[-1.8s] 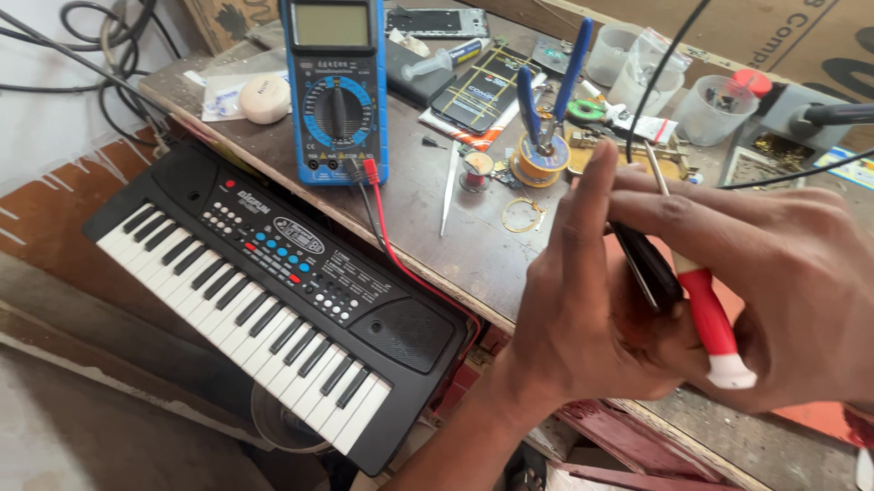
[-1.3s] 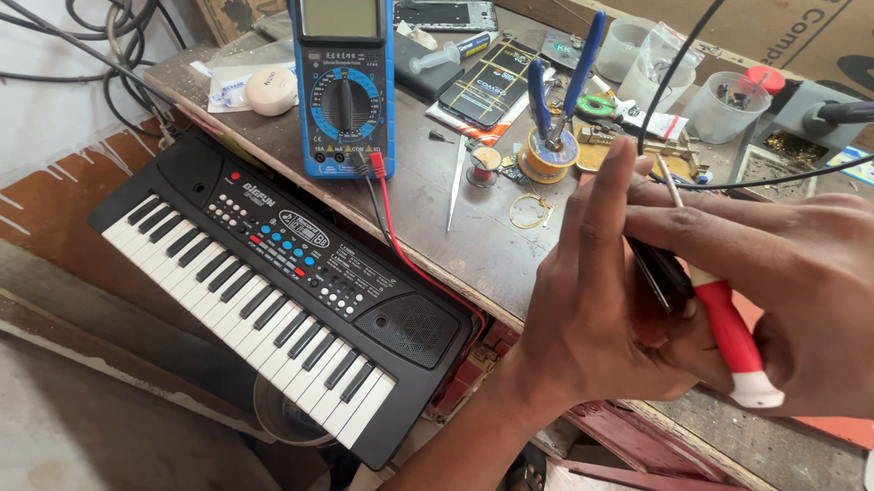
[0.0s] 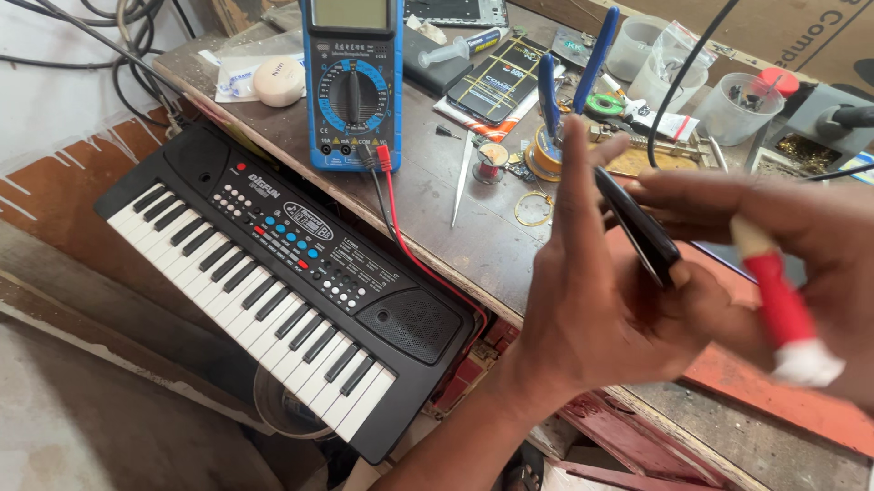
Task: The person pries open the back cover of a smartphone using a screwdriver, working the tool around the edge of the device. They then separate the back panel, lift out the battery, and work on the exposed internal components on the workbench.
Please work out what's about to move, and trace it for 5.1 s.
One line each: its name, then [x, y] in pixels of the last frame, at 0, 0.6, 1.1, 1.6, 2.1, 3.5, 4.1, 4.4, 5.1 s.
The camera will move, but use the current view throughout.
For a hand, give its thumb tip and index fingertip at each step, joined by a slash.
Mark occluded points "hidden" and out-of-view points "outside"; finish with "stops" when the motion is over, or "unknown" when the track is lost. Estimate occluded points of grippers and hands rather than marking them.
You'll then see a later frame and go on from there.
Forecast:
red and white screwdriver: [767, 273] [784, 255] [750, 266] [721, 262] [717, 281] [780, 297] outside outside outside
black smartphone body: [638, 228] [646, 251] [624, 223] [628, 217] [626, 222] [634, 238] [637, 235] [621, 225] [630, 224]
dark phone back cover: [630, 235] [644, 271] [611, 240] [614, 237] [613, 242] [633, 255] [629, 248] [613, 237] [623, 236]
left hand: [698, 301]/[553, 141] [627, 255]/[524, 123] [629, 256]/[537, 122] [647, 277]/[551, 123] [643, 274]/[562, 126] [625, 230]/[571, 141] [605, 212]/[564, 141] [578, 205]/[556, 142] [565, 194]/[550, 145]
right hand: [679, 271]/[656, 179] [703, 278]/[670, 230] [680, 284]/[663, 232] [678, 300]/[645, 204] [680, 311]/[643, 225] [713, 309]/[690, 258] [794, 241]/[738, 210] [788, 235]/[764, 218] [763, 289]/[750, 256]

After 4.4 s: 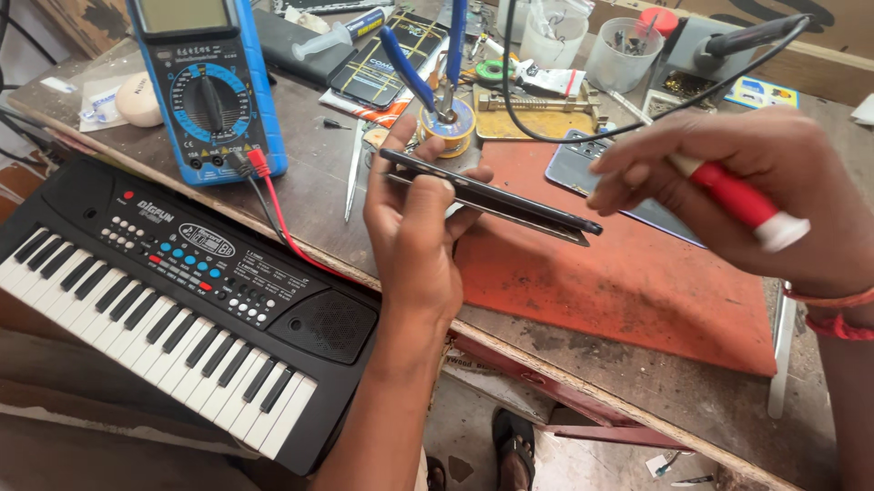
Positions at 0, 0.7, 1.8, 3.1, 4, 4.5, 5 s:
red and white screwdriver: [705, 172] [691, 215] [658, 244] [635, 237] stops
black smartphone body: [492, 192] [488, 191] [489, 192] [516, 215] [545, 220] [545, 225] [545, 236]
dark phone back cover: [486, 206] [483, 205] [485, 206] [502, 234] [533, 231] [532, 234] [533, 245]
left hand: [439, 180]/[415, 118] [424, 171]/[412, 122] [434, 180]/[418, 124] [498, 241]/[407, 93] [594, 291]/[453, 126] [607, 302]/[457, 127] [577, 286]/[485, 148]
right hand: [628, 176]/[608, 163] [612, 234]/[591, 204] [606, 259]/[588, 220] [626, 191]/[651, 175] [595, 282]/[533, 142] [584, 285]/[529, 154] [576, 267]/[529, 166]

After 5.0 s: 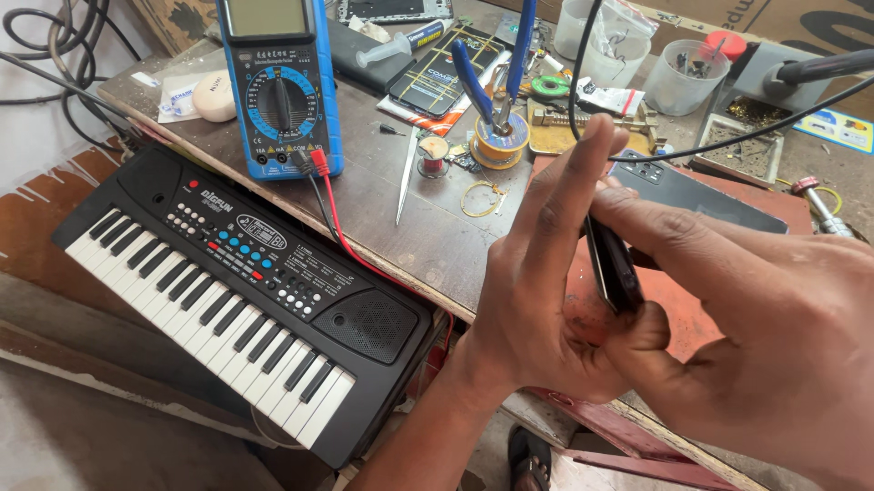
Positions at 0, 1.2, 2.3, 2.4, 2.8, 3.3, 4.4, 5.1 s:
black smartphone body: [616, 256] [596, 232] [570, 176] [571, 178] [578, 174] [570, 200] [673, 122] [677, 112]
dark phone back cover: [602, 265] [590, 251] [565, 186] hidden hidden hidden [682, 122] hidden
left hand: [644, 309]/[567, 165] [559, 230]/[508, 115] [559, 190]/[485, 102] [560, 183]/[487, 109] [536, 165]/[496, 112] [527, 165]/[500, 124] [643, 263]/[637, 179] [634, 264]/[637, 167]
right hand: [643, 290]/[603, 186] [647, 238]/[609, 153] [627, 221]/[592, 172] [627, 222]/[601, 175] [651, 175]/[639, 156] [589, 271]/[593, 170] [690, 161]/[666, 123] [648, 185]/[701, 93]

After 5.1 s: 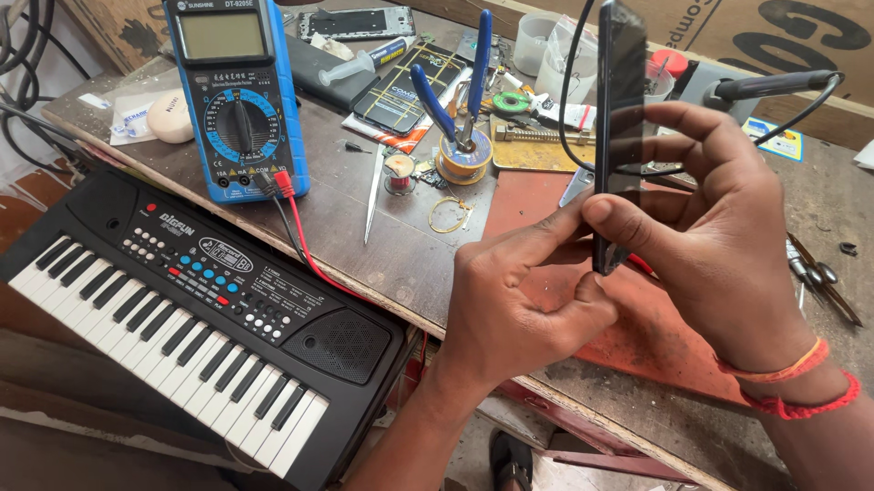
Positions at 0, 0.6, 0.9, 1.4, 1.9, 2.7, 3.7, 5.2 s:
black smartphone body: [621, 136] [646, 118] [649, 121] [650, 123] [639, 130] [620, 143] [627, 141] [531, 221]
dark phone back cover: hidden hidden hidden hidden hidden [625, 143] [620, 140] [516, 232]
left hand: [590, 279]/[589, 188] [573, 272]/[583, 193] [566, 272]/[579, 188] [567, 275]/[575, 193] [571, 274]/[577, 197] [591, 287]/[588, 198] [560, 266]/[565, 198] [514, 253]/[502, 148]
right hand: [599, 204]/[643, 117] [578, 206]/[678, 103] [572, 204]/[681, 108] [581, 201]/[682, 113] [591, 203]/[666, 115] [629, 186]/[629, 134] [582, 217]/[658, 103] [565, 320]/[542, 154]

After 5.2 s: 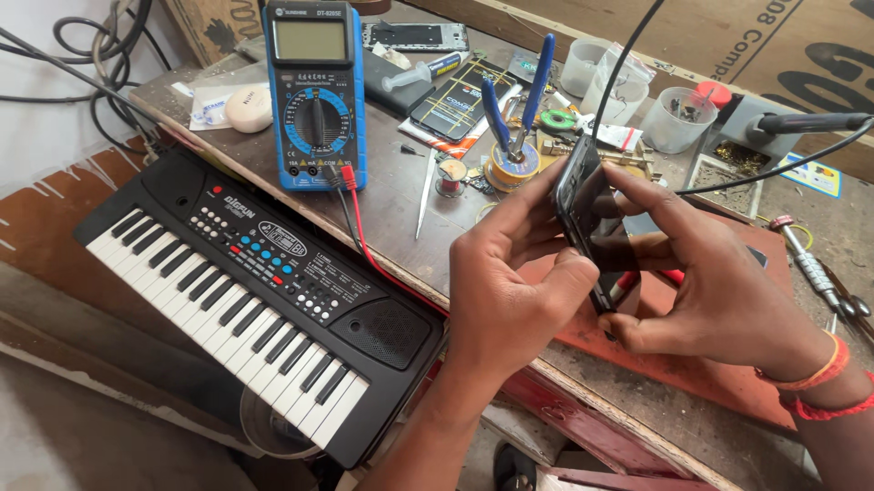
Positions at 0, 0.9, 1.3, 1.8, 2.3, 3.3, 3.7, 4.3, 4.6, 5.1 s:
black smartphone body: [591, 225] [576, 238] [581, 245] [567, 238] [599, 235] [601, 232] [600, 235] [597, 243] [615, 273] [621, 316]
dark phone back cover: [576, 235] [536, 262] [519, 248] [543, 255] [561, 263] [509, 265] [483, 253] [475, 248] [462, 228] [462, 228]
white and yellow phone battery: hidden hidden hidden hidden [596, 250] [598, 235] [607, 237] [604, 245] [622, 280] [638, 321]
left hand: [578, 251]/[574, 157] [526, 261]/[532, 193] [501, 261]/[520, 202] [529, 236]/[538, 187] [519, 225]/[523, 193] [468, 231]/[505, 217] [446, 228]/[464, 209] [427, 218]/[402, 196] [423, 222]/[391, 174] [544, 272]/[547, 221]
right hand: [612, 320]/[604, 167] [593, 323]/[604, 175] [599, 327]/[613, 176] [601, 320]/[584, 195] [629, 276]/[603, 221] [637, 225]/[603, 226] [629, 246]/[605, 217] [639, 257]/[611, 222] [650, 269]/[620, 250] [636, 308]/[632, 286]

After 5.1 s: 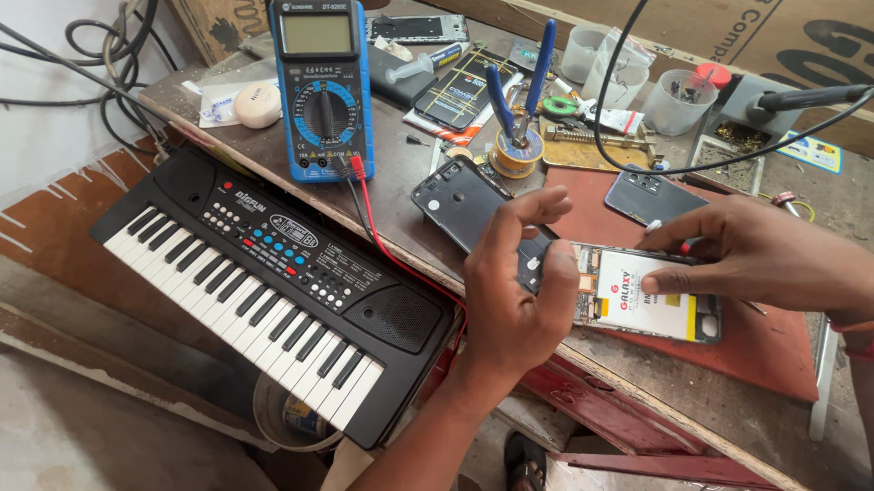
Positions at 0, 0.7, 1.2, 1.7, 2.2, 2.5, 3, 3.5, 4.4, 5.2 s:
black smartphone body: [628, 291] [610, 290] [596, 289] [595, 287] [590, 287] [588, 286] [595, 286] [600, 285] [616, 290] [616, 290]
white and yellow phone battery: [645, 295] [636, 294] [625, 295] [622, 294] [622, 291] [623, 289] [623, 286] [645, 284] [603, 219] [582, 212]
left hand: [553, 247]/[555, 198] [554, 294]/[544, 227] [552, 300]/[543, 228] [554, 301]/[545, 230] [557, 299]/[547, 229] [559, 298]/[549, 228] [561, 298]/[548, 226] [567, 290]/[552, 225] [588, 243]/[565, 258] [572, 237]/[548, 258]
right hand: [643, 285]/[637, 264] [617, 316]/[604, 300] [600, 323]/[590, 297] [601, 321]/[591, 295] [601, 310]/[595, 299] [599, 307]/[605, 305] [601, 311]/[588, 294] [628, 281]/[629, 275] [618, 230]/[613, 209] [583, 252]/[619, 179]

